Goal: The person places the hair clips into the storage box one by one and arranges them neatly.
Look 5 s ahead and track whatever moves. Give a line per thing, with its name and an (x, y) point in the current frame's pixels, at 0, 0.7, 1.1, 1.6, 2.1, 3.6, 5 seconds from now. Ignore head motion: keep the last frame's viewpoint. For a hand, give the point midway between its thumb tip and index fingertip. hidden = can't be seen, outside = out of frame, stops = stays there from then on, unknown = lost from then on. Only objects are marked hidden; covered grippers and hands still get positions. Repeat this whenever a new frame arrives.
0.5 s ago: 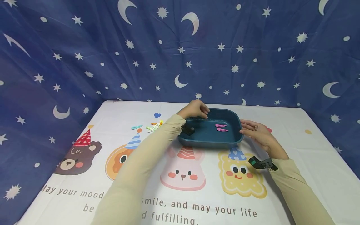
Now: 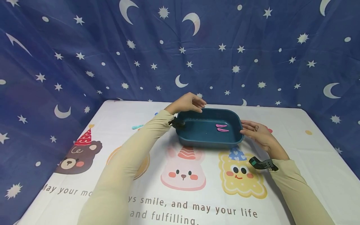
left hand: (203, 109) (175, 111) (164, 121) (157, 132) (157, 135) (152, 134) (152, 135)

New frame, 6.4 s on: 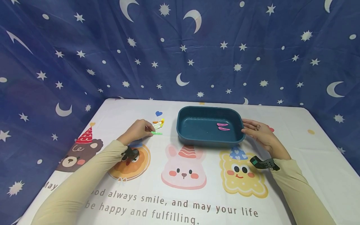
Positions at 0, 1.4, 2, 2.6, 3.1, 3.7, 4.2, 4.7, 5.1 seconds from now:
green hair clip: (157, 133) (156, 133) (157, 127) (166, 113) (181, 108) (199, 106) (210, 111) (218, 117) (222, 118)
left hand: (153, 134) (153, 134) (154, 128) (164, 115) (177, 109) (196, 107) (207, 112) (215, 117) (218, 119)

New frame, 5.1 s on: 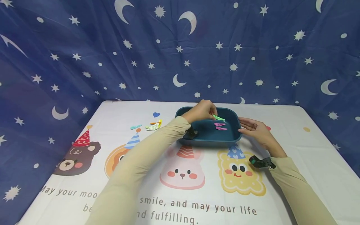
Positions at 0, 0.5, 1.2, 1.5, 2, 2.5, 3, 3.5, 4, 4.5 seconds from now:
green hair clip: (219, 118) (219, 122) (221, 130) stops
left hand: (215, 119) (216, 121) (218, 130) (218, 131) (216, 133) (216, 133) (216, 131) (217, 125) stops

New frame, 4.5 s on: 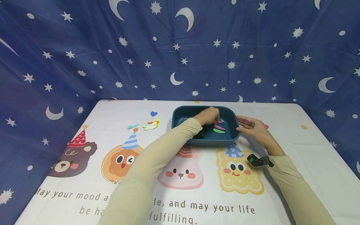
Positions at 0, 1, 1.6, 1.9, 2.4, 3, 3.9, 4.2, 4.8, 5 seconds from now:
left hand: (217, 123) (217, 125) (218, 130) (217, 129) (216, 131) (216, 131) (214, 128) (214, 128) (213, 125) (213, 123)

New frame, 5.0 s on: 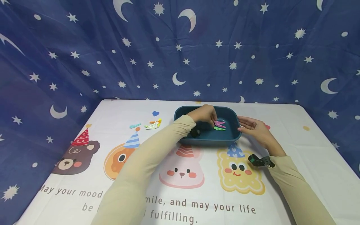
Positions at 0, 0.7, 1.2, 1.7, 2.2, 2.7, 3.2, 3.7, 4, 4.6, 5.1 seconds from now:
left hand: (214, 124) (211, 112) (203, 104) (192, 99) (177, 100) (163, 103) (150, 108) (140, 115) (136, 118) (133, 123) (132, 125)

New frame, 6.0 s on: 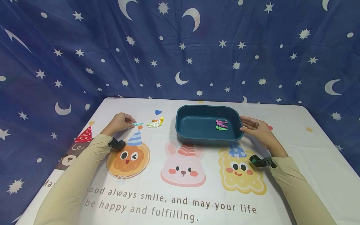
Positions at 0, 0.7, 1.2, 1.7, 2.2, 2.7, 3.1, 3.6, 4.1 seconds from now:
light blue hair clip: (138, 124) (138, 123) (138, 123) (137, 123) (137, 123) (137, 124) (138, 122) (142, 116) (152, 114)
left hand: (134, 125) (134, 123) (134, 123) (134, 124) (134, 124) (134, 124) (134, 122) (139, 117) (150, 115)

